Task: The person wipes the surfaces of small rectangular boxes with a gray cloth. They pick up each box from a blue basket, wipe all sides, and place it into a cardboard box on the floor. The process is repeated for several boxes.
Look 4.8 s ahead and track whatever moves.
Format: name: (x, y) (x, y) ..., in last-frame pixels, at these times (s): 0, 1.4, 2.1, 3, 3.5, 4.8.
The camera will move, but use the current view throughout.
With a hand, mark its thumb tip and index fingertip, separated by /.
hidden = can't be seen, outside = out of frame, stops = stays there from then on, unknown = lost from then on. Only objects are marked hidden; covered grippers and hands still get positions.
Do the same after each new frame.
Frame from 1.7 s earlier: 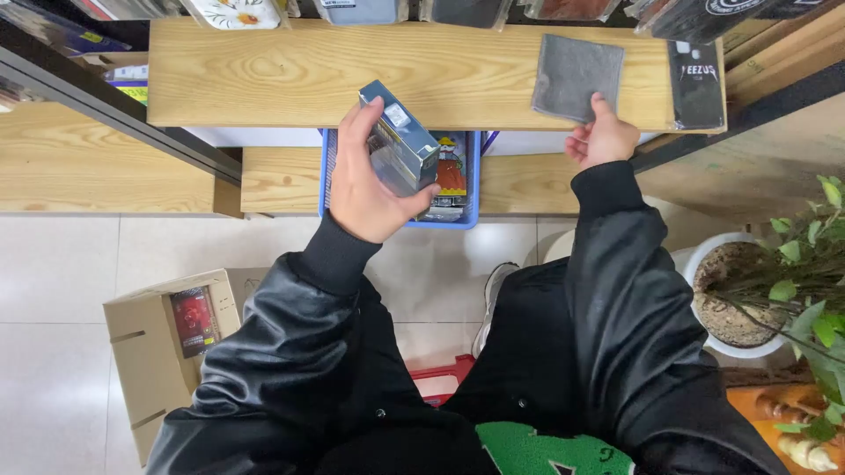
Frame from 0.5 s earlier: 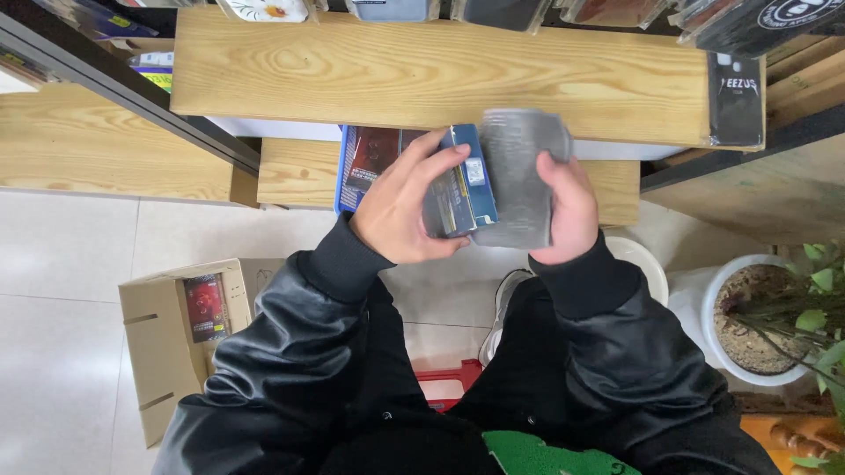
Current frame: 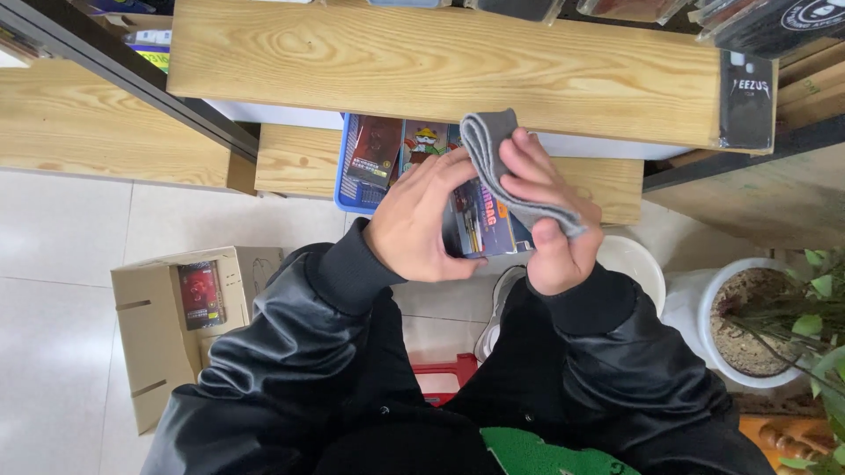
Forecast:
gray cloth: (502, 172) (508, 201) (497, 225) (463, 201) (416, 230) (450, 184)
blue panda box labeled XR-11: (486, 218) (479, 261) (460, 257) (450, 259) (423, 182) (447, 242)
left hand: (487, 259)/(488, 159) (476, 303)/(505, 210) (472, 291)/(494, 190) (401, 193)/(445, 146) (387, 170)/(452, 143) (423, 168)/(453, 159)
right hand: (546, 224)/(503, 179) (563, 285)/(508, 232) (552, 325)/(499, 269) (439, 290)/(454, 185) (421, 284)/(397, 221) (457, 229)/(452, 158)

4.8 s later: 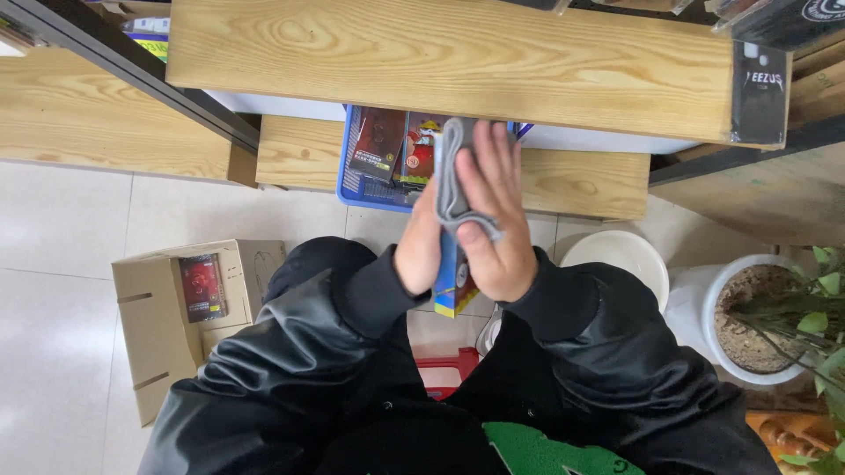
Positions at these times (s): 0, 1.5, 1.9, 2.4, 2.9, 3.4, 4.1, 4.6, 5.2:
gray cloth: (458, 178) (426, 204) (493, 168) (412, 225) (464, 171) (417, 196) (467, 206) (512, 180) (540, 156)
blue panda box labeled XR-11: (453, 237) (417, 150) (455, 246) (405, 149) (442, 209) (334, 120) (358, 134) (422, 169) (453, 195)
left hand: (429, 161)/(460, 152) (379, 138)/(430, 119) (448, 191)/(477, 172) (342, 136)/(419, 102) (421, 161)/(461, 148) (272, 114)/(344, 73) (402, 166)/(361, 119) (471, 190)/(437, 138) (475, 201)/(481, 145)
right hand: (464, 224)/(461, 151) (422, 261)/(413, 212) (457, 247)/(467, 172) (391, 302)/(377, 243) (437, 253)/(435, 178) (449, 248)/(411, 204) (499, 212)/(466, 182) (536, 174)/(499, 138) (575, 140)/(539, 105)

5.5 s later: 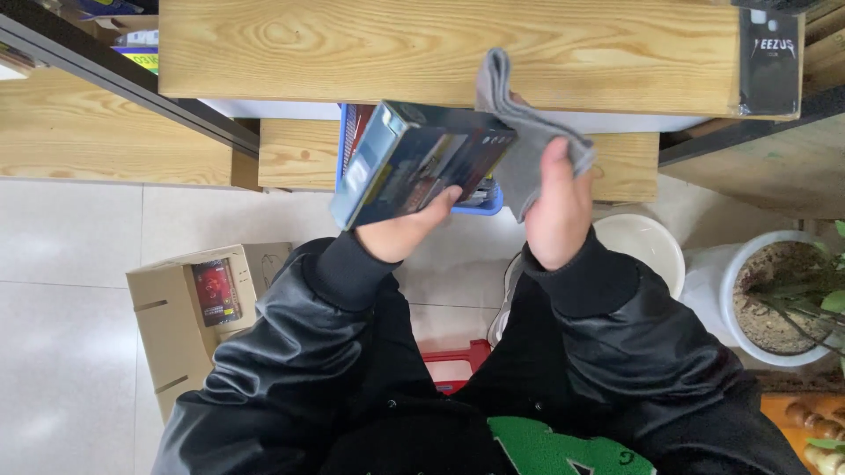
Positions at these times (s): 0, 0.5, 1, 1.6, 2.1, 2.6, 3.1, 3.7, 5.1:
gray cloth: (528, 139) (541, 135) (516, 154) (522, 147) (494, 173) (490, 195) (499, 170) (502, 179) (501, 127)
blue panda box labeled XR-11: (425, 161) (471, 159) (416, 130) (460, 144) (376, 108) (406, 140) (444, 222) (445, 217) (448, 163)
left hand: (444, 184)/(438, 148) (460, 195)/(450, 173) (436, 164)/(419, 126) (452, 184)/(444, 159) (408, 144)/(386, 103) (437, 202)/(409, 123) (477, 249)/(463, 149) (481, 248)/(464, 152) (469, 188)/(409, 133)
right hand: (559, 141)/(547, 108) (566, 151)/(557, 100) (518, 128)/(493, 111) (537, 145)/(527, 112) (524, 136)/(508, 124) (506, 128)/(480, 126) (535, 126)/(491, 123) (532, 132)/(492, 135) (490, 188)/(508, 111)

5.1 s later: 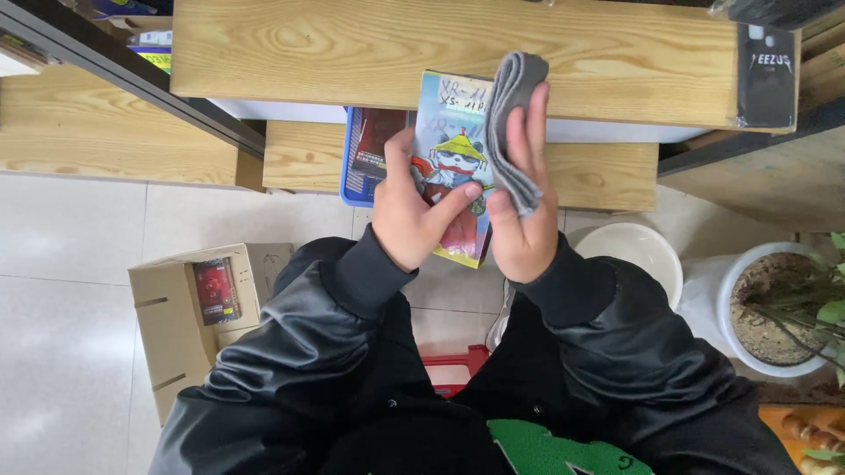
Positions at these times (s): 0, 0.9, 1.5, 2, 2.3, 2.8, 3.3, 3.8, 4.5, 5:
gray cloth: (510, 129) (512, 126) (454, 194) (612, 71) (645, 61) (642, 69) (659, 49) hidden hidden hidden
blue panda box labeled XR-11: (456, 165) (454, 159) (327, 88) (340, 90) (357, 96) (373, 100) (229, 137) (233, 251) (240, 273) (258, 278)
left hand: (476, 189)/(418, 135) (472, 183)/(410, 110) (303, 101)/(290, 83) (329, 105)/(324, 88) (346, 107)/(335, 91) (366, 112)/(340, 97) (217, 157)/(164, 143) (233, 256)/(208, 249) (225, 281)/(222, 281) (246, 309)/(237, 314)
right hand: (498, 188)/(517, 114) (502, 186)/(508, 112) (484, 180)/(449, 188) (668, 71)/(635, 66) (694, 77)/(691, 67) (654, 55)/(669, 40) (616, 79)/(652, 26) unknown

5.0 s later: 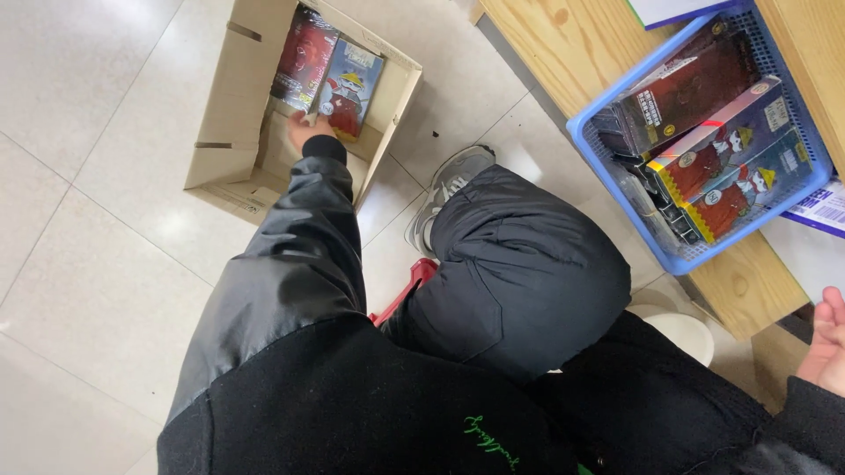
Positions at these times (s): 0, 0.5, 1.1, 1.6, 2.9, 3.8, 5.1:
blue panda box labeled XR-11: (350, 87) (347, 91) (402, 93) stops
panda box labeled XS MAX: (716, 142) (716, 142) (716, 142) (716, 142) (748, 169) (823, 301) outside
open cardboard box: (301, 108) (301, 108) (333, 133) (393, 171) (433, 212) stops
left hand: (323, 116)/(310, 114) (334, 129)/(336, 131) (415, 160)/(417, 126) (462, 179)/(468, 142) (740, 198)/(713, 153) (804, 314)/(803, 263) outside
right hand: (819, 324)/(829, 307) (839, 302)/outside outside outside outside outside outside

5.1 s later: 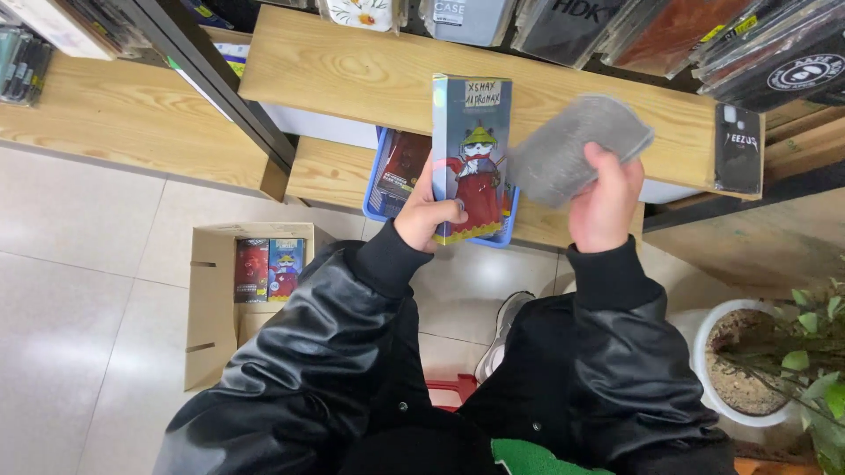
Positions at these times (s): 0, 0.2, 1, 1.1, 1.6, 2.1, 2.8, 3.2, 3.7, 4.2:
gray cloth: (578, 148) (559, 148) (449, 240) (477, 208) (449, 245) (554, 168) (477, 224) (531, 171) (446, 248) (513, 183)
panda box labeled XS MAX: (471, 158) (490, 175) (458, 160) (482, 182) (459, 165) (493, 198) (483, 172) (498, 232) (445, 167) (488, 233)
left hand: (465, 211)/(452, 139) (482, 187)/(479, 143) (435, 167)/(476, 155) (475, 177)/(493, 149) (420, 161)/(480, 151) (474, 177)/(493, 148) (444, 172)/(475, 161) (494, 213)/(513, 184) (403, 150)/(460, 146) (482, 206)/(498, 175)
right hand: (589, 144)/(599, 118) (530, 171)/(556, 139) (455, 271)/(437, 214) (477, 243)/(474, 182) (458, 298)/(420, 240) (551, 164)/(547, 138) (446, 281)/(454, 211) (513, 215)/(536, 145) (420, 303)/(420, 245) (493, 237)/(515, 167)

